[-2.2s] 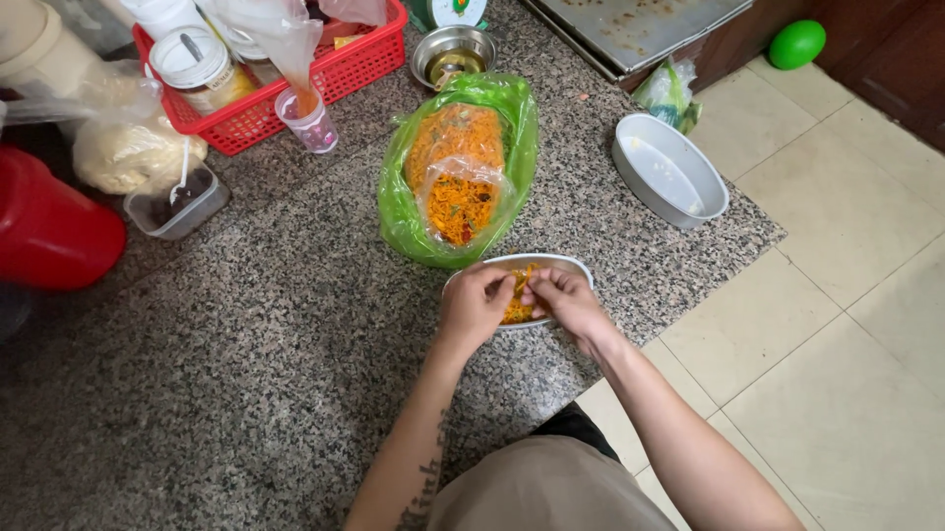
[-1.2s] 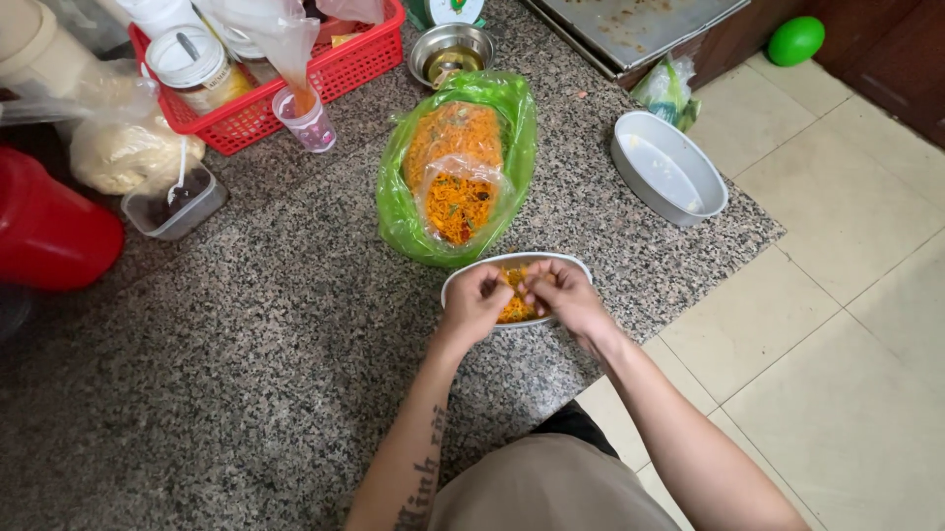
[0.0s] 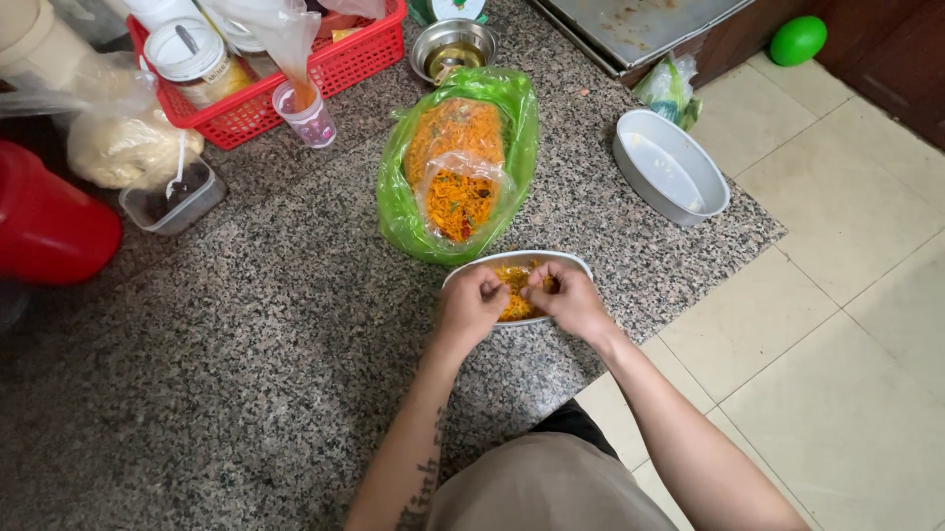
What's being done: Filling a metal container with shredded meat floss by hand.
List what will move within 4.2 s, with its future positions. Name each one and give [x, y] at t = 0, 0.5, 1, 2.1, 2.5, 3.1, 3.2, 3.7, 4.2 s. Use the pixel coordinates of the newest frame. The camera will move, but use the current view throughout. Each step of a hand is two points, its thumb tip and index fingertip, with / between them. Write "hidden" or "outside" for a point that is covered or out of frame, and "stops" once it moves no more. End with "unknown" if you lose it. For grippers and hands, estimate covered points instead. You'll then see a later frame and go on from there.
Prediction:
left hand: [508, 294]/[501, 292] [519, 287]/[516, 280] [514, 285]/[513, 282] [508, 289]/[506, 288] [502, 283]/[504, 283] [515, 289]/[510, 289] [517, 290]/[512, 291] [517, 289]/[512, 288] [514, 284]/[513, 283]
right hand: [528, 300]/[527, 289] [523, 288]/[531, 255] [522, 288]/[522, 278] [520, 300]/[519, 293] [539, 278]/[532, 278] [527, 294]/[523, 293] stops

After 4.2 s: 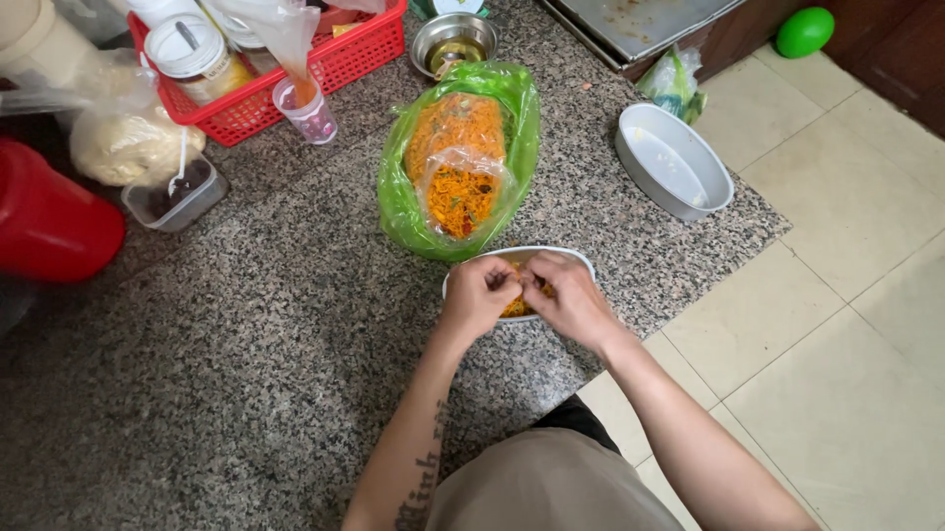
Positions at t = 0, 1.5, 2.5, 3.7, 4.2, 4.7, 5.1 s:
left hand: [514, 281]/[512, 279] [518, 282]/[515, 282] [514, 284]/[510, 282] [521, 285]/[520, 273] [509, 279]/[512, 266] [515, 285]/[515, 286] [531, 289]/[525, 282]
right hand: [522, 287]/[529, 289] [522, 278]/[523, 277] [522, 280]/[523, 281] [526, 279]/[522, 277] [551, 265]/[532, 251] [540, 265]/[531, 245] [537, 259]/[527, 242]

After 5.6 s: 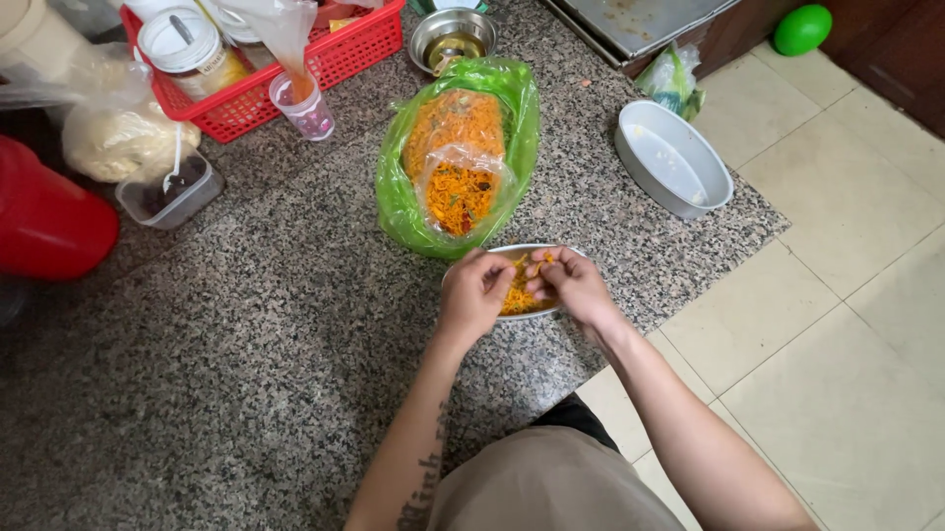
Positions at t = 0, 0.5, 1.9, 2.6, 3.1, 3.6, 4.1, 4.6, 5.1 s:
handful of orange meat floss: [530, 268] [532, 270] [521, 271] [531, 269] [521, 276] [512, 273] [518, 279] [541, 267] [478, 200]
left hand: [512, 273]/[510, 271] [526, 285]/[523, 269] [514, 280]/[512, 282] [492, 267]/[496, 267] [508, 280]/[509, 274] [514, 277]/[510, 268] [513, 284]/[513, 282] [511, 289]/[513, 283] [521, 226]/[512, 222]
right hand: [545, 264]/[534, 255] [534, 263]/[524, 254] [526, 273]/[520, 269] [536, 269]/[531, 267] [544, 278]/[526, 266] [526, 279]/[517, 266] [525, 296]/[516, 284] [551, 274]/[542, 267] [557, 287]/[548, 274]

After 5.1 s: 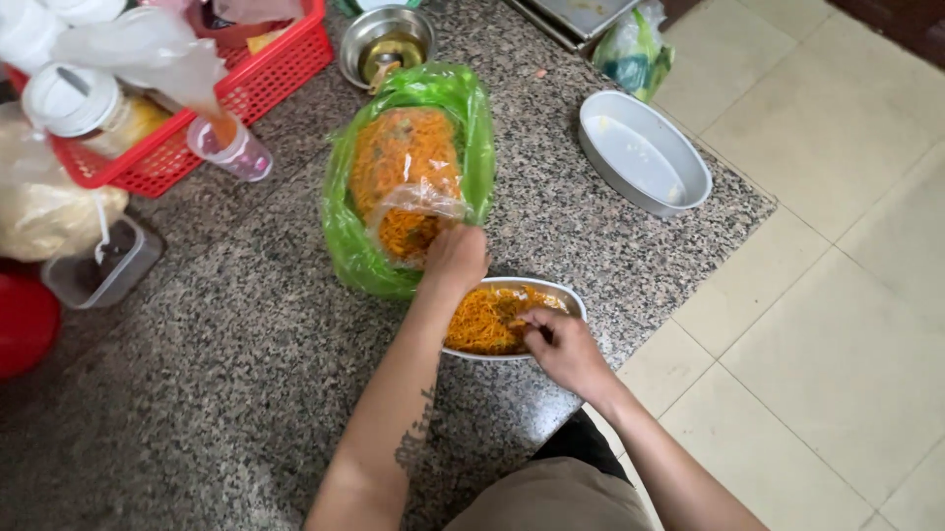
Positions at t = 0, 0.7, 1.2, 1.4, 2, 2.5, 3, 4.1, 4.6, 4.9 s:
handful of orange meat floss: [440, 239] [493, 309] [509, 337] [500, 333] [498, 338] [496, 333] [503, 329] [497, 339] stops
left hand: [488, 261]/[479, 257] [494, 305]/[500, 302] [501, 336]/[502, 330] [494, 336]/[496, 330] [494, 342]/[497, 335] [492, 341]/[492, 340] [479, 337]/[484, 330] [474, 339]/[477, 338] [493, 348]/[491, 341] [495, 341]/[496, 334]
right hand: [526, 341]/[516, 325] [548, 304]/[537, 296] [511, 345]/[511, 335] [502, 349]/[504, 338] [505, 343]/[501, 342] [497, 347]/[497, 343] [529, 319]/[522, 316] [516, 339]/[514, 340] [505, 359]/[513, 324] [499, 363]/[497, 340]

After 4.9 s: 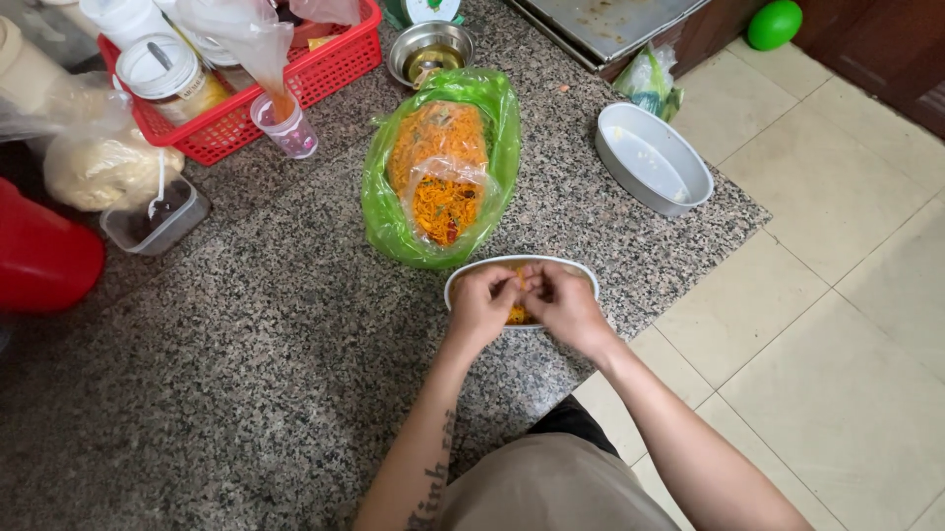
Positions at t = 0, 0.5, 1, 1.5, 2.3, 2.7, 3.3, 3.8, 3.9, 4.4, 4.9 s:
right hand: [522, 304]/[520, 283] [520, 288]/[522, 293] [539, 277]/[531, 272] [524, 289]/[520, 282] [530, 279]/[528, 269] [519, 286]/[523, 280] [533, 282]/[524, 281] [522, 284]/[520, 286] [524, 283]/[519, 285] [543, 273]/[534, 267] [515, 288]/[515, 287]

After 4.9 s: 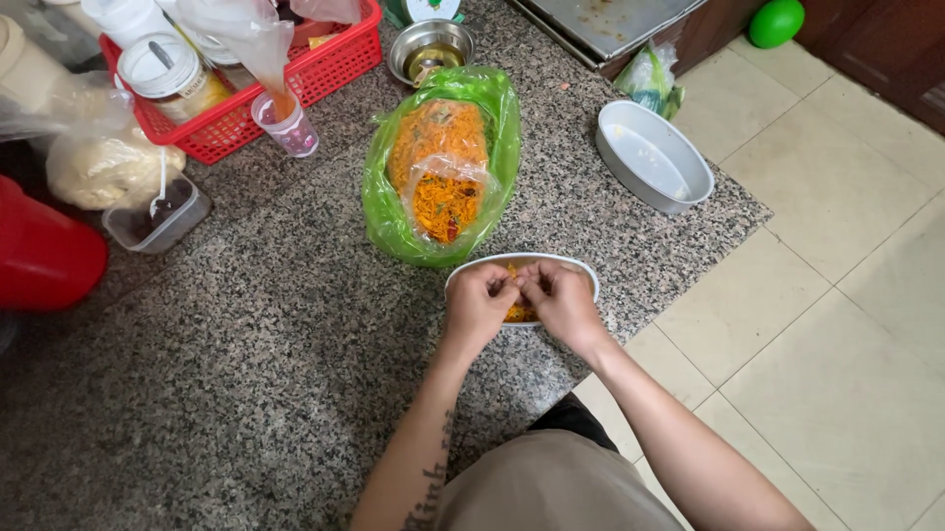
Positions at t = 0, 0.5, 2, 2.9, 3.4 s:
left hand: [514, 285]/[513, 284] [501, 281]/[504, 277] [505, 292]/[506, 290] [516, 280]/[507, 284] [498, 270]/[489, 277]
right hand: [515, 285]/[516, 284] [526, 274]/[528, 275] [538, 272]/[536, 272] [526, 283]/[524, 272] [564, 256]/[556, 258]

